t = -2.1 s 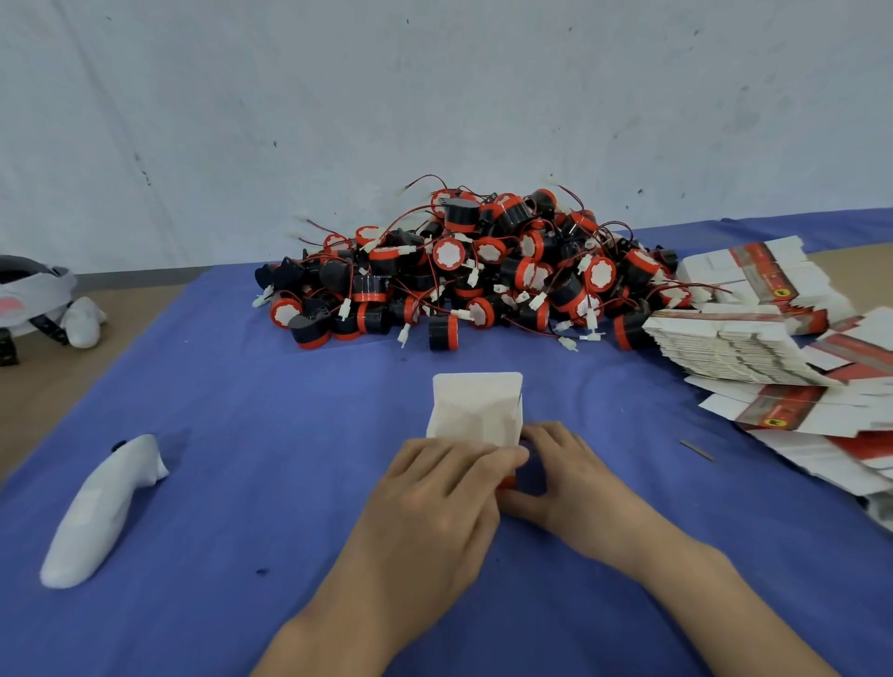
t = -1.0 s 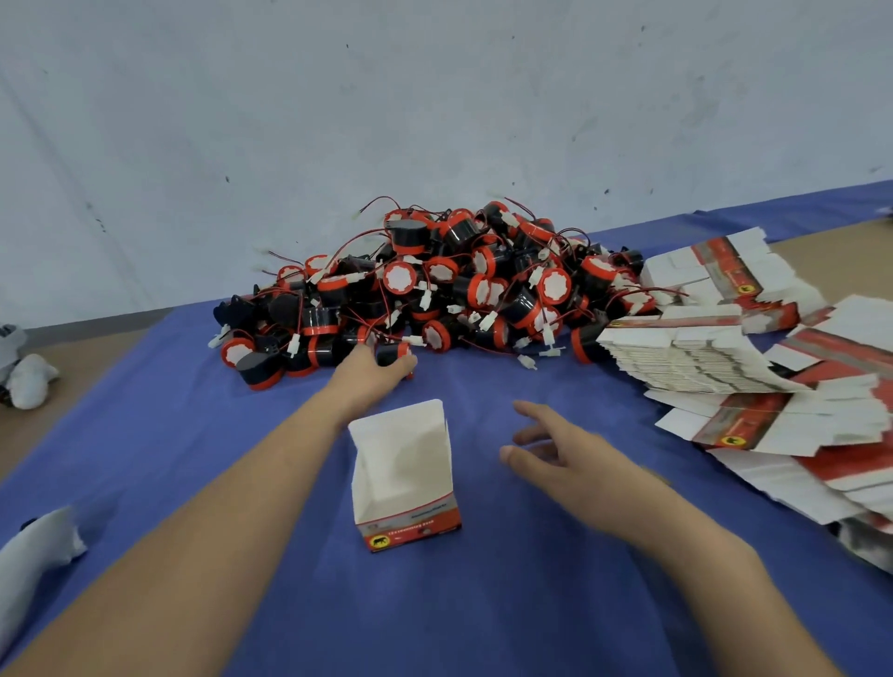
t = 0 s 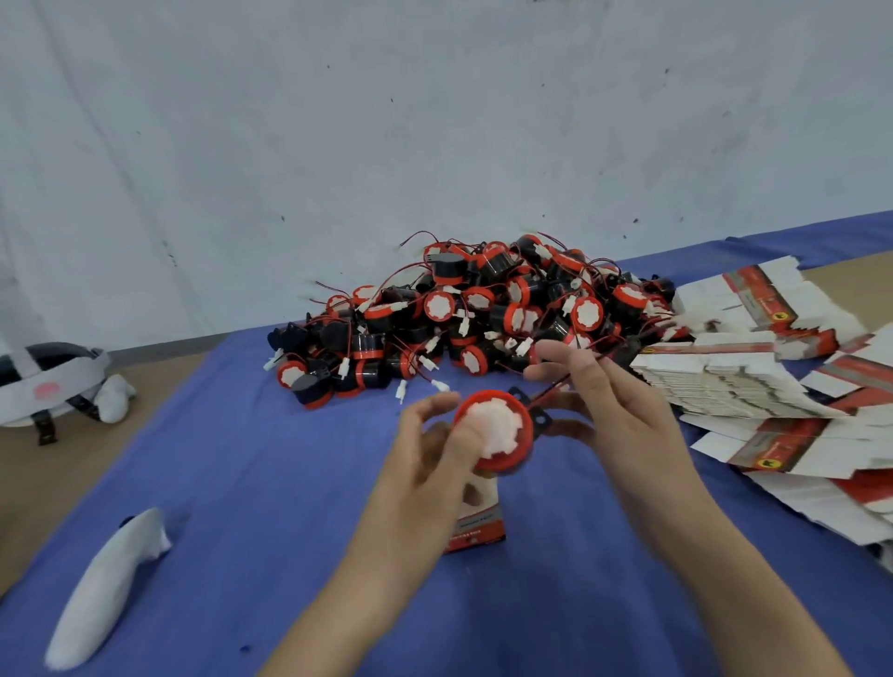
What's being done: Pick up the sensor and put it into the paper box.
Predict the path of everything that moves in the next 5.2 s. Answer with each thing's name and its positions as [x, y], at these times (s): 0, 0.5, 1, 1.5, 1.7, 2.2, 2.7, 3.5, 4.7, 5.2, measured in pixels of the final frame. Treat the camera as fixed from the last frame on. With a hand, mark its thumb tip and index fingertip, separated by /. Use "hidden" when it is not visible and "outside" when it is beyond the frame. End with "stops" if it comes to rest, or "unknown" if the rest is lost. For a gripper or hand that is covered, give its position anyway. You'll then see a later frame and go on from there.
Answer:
red and white paper box: [477, 516] [477, 516] [477, 516] [477, 516] [477, 516] [477, 516] [450, 512] [431, 500] [446, 480] [447, 494]
round red and black wired sensor: [495, 431] [492, 487] [505, 537] [512, 472] [505, 464] [461, 448] [428, 464] [441, 487] [459, 495] [455, 498]
left hand: [487, 408]/[475, 395] [489, 475]/[474, 417] [428, 446]/[439, 433] [463, 459]/[483, 439] [465, 455]/[483, 427] [444, 441]/[435, 420] [411, 445]/[402, 434] [434, 472]/[430, 473] [432, 500]/[427, 489] [402, 551]/[420, 525]
right hand: [582, 353]/[536, 347] [491, 410]/[452, 422] [475, 458]/[434, 464] [517, 406]/[476, 418] [506, 411]/[477, 420] [543, 372]/[499, 374] [459, 536]/[481, 433] [435, 542]/[458, 475] [443, 526]/[450, 498] [443, 536]/[463, 508]

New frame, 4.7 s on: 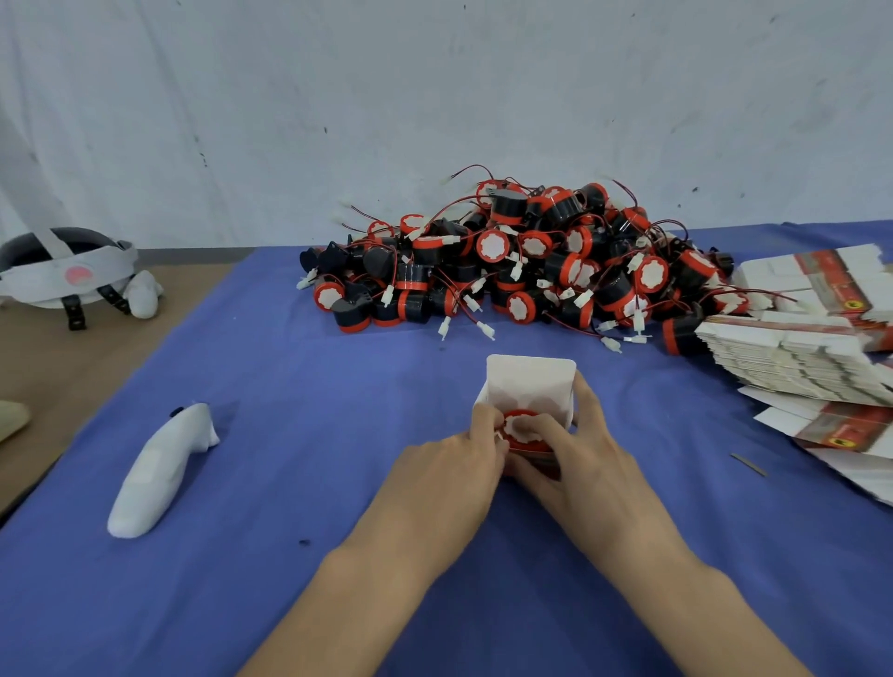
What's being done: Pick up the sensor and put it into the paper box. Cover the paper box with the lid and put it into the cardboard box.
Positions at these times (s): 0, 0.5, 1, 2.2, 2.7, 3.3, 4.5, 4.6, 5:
red and white paper box: [527, 412] [527, 426] [523, 426] [519, 420] [508, 437] [497, 442] [494, 469] stops
round red and black wired sensor: [525, 431] [521, 433] [516, 434] [510, 426] [507, 439] [499, 446] [489, 474] hidden hidden
left hand: [502, 431]/[493, 421] [458, 477]/[482, 454] [466, 435]/[463, 435] [488, 452]/[489, 424] [446, 410]/[471, 396] [474, 414]/[479, 397] [442, 441]/[498, 425] [438, 454]/[492, 436] [486, 489]/[497, 450]
right hand: [504, 458]/[511, 433] [515, 466]/[526, 444] [517, 470]/[523, 439] [519, 462]/[516, 440] [528, 443]/[534, 374] [515, 449]/[523, 379] [503, 479]/[515, 440] [502, 483]/[528, 443] [510, 504]/[502, 452]

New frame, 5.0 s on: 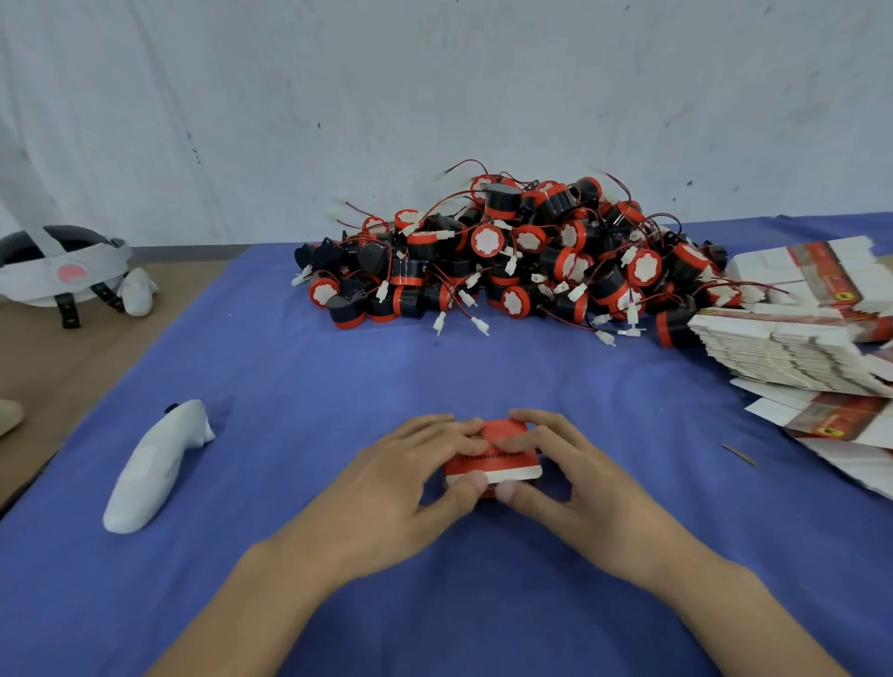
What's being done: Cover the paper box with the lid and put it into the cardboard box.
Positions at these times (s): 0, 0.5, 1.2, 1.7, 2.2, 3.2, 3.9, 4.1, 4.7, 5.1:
red and white paper box: [493, 459] [498, 460] [492, 464] [492, 464] [493, 464] [505, 457] [513, 461] [514, 461] [508, 461] [504, 460]
left hand: [479, 480]/[491, 442] [489, 483]/[497, 453] [470, 457]/[485, 434] [468, 464]/[484, 443] [463, 460]/[488, 438] [500, 457]/[522, 428] [497, 461]/[517, 438] [497, 462]/[516, 440] [496, 469]/[508, 440] [483, 481]/[501, 447]
right hand: [502, 495]/[495, 444] [502, 483]/[503, 464] [515, 464]/[494, 434] [523, 459]/[487, 434] [518, 483]/[489, 429] [511, 457]/[500, 402] [516, 478]/[500, 409] [520, 482]/[500, 419] [519, 481]/[512, 446] [526, 476]/[533, 469]

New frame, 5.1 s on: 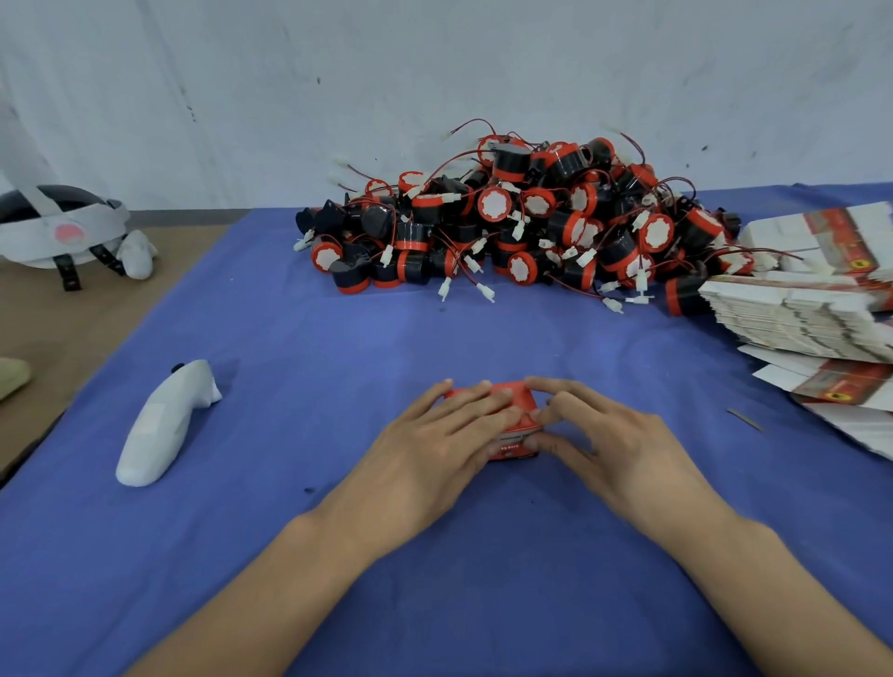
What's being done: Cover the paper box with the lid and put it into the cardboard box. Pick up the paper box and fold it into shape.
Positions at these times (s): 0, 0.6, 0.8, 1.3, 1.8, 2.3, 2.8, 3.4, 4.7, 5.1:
red and white paper box: [511, 420] [506, 419] [500, 419] [497, 415] [624, 399] hidden hidden hidden hidden hidden
red and white paper box: hidden hidden hidden hidden hidden hidden hidden hidden [645, 345] [543, 343]
left hand: [489, 440]/[508, 408] [489, 439]/[503, 400] [469, 437]/[484, 409] [494, 439]/[490, 398] [611, 399]/[604, 354] unknown
right hand: [533, 436]/[540, 430] [516, 444]/[502, 397] [529, 436]/[522, 426] [530, 430]/[544, 433] [632, 407]/[650, 357] unknown

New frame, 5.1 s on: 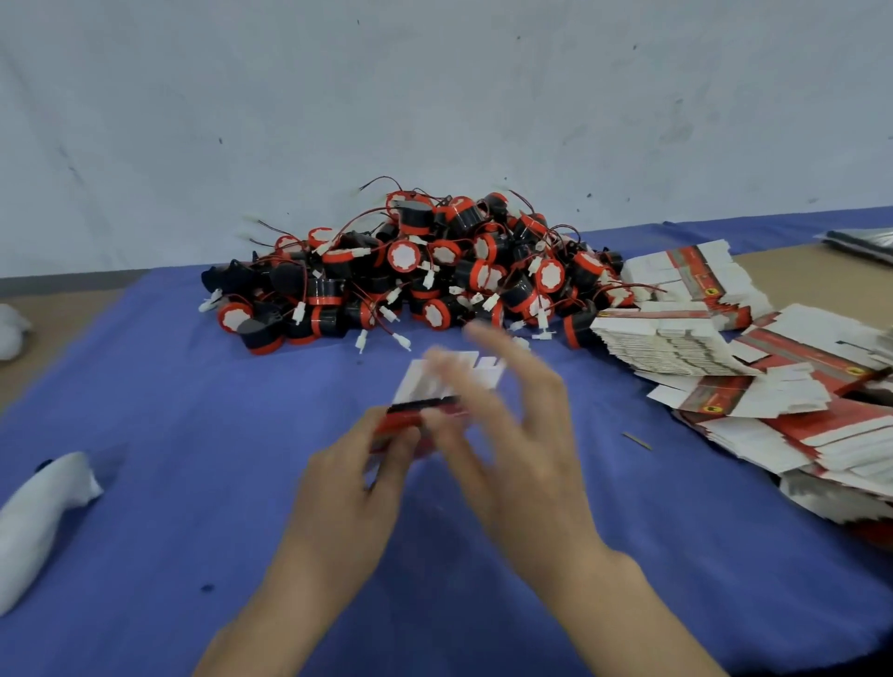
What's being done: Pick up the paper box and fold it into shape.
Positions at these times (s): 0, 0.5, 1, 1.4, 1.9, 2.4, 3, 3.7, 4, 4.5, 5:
red and white paper box: [433, 402] [420, 423] [410, 433] [378, 491] [373, 490] [391, 497] [398, 501] [415, 477] [405, 488] [403, 494] [397, 492]
left hand: [413, 428]/[433, 414] [420, 447]/[445, 408] [437, 466]/[445, 405] [375, 422]/[365, 396] [339, 434]/[353, 399] [360, 432]/[372, 400] [361, 422]/[385, 452] [406, 462]/[384, 369] [393, 460]/[397, 425] [404, 471]/[405, 446] [380, 469]/[387, 449]
right hand: [451, 396]/[438, 344] [424, 401]/[448, 347] [411, 437]/[436, 349] [394, 455]/[405, 366] [379, 456]/[363, 427] [427, 431]/[366, 427] [433, 440]/[380, 437] [459, 401]/[400, 437] [446, 419]/[401, 432] [431, 442]/[400, 417] [378, 498]/[373, 429]

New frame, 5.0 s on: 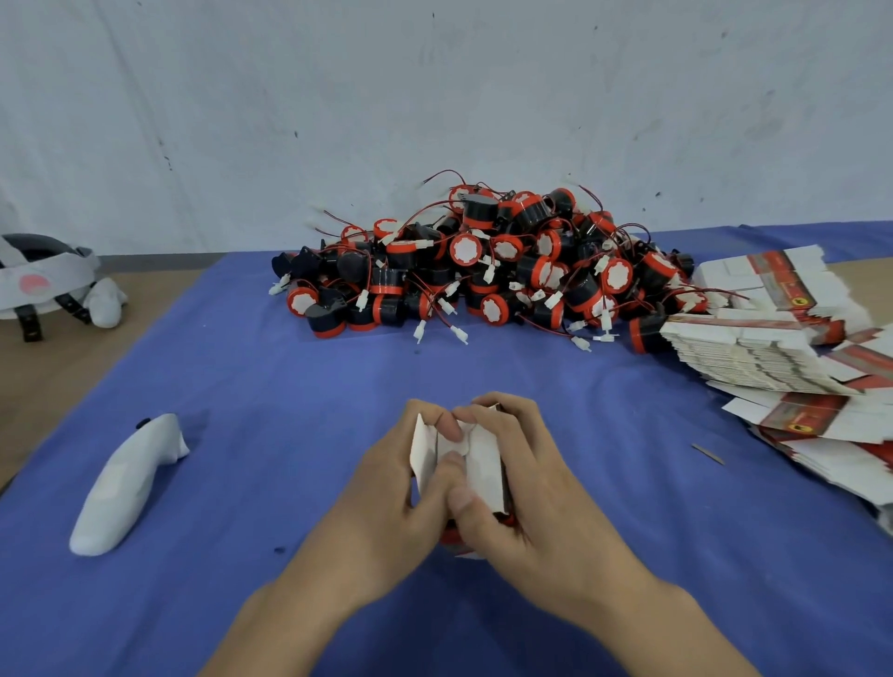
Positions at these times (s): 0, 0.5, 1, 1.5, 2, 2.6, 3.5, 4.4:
red and white paper box: [469, 479] [477, 464] [498, 449] [488, 461] [481, 467] [489, 461] [471, 455] [469, 444]
left hand: [453, 455]/[458, 436] [457, 437]/[474, 411] [465, 397]/[496, 385] [493, 440]/[495, 411] [493, 448]/[496, 416] [484, 445]/[495, 410] [466, 433]/[466, 381] [461, 435]/[461, 373]
right hand: [452, 483]/[447, 416] [473, 477]/[470, 414] [496, 459]/[498, 401] [450, 497]/[479, 401] [445, 503]/[467, 397] [460, 491]/[476, 394] [450, 530]/[474, 384] [455, 483]/[476, 371]

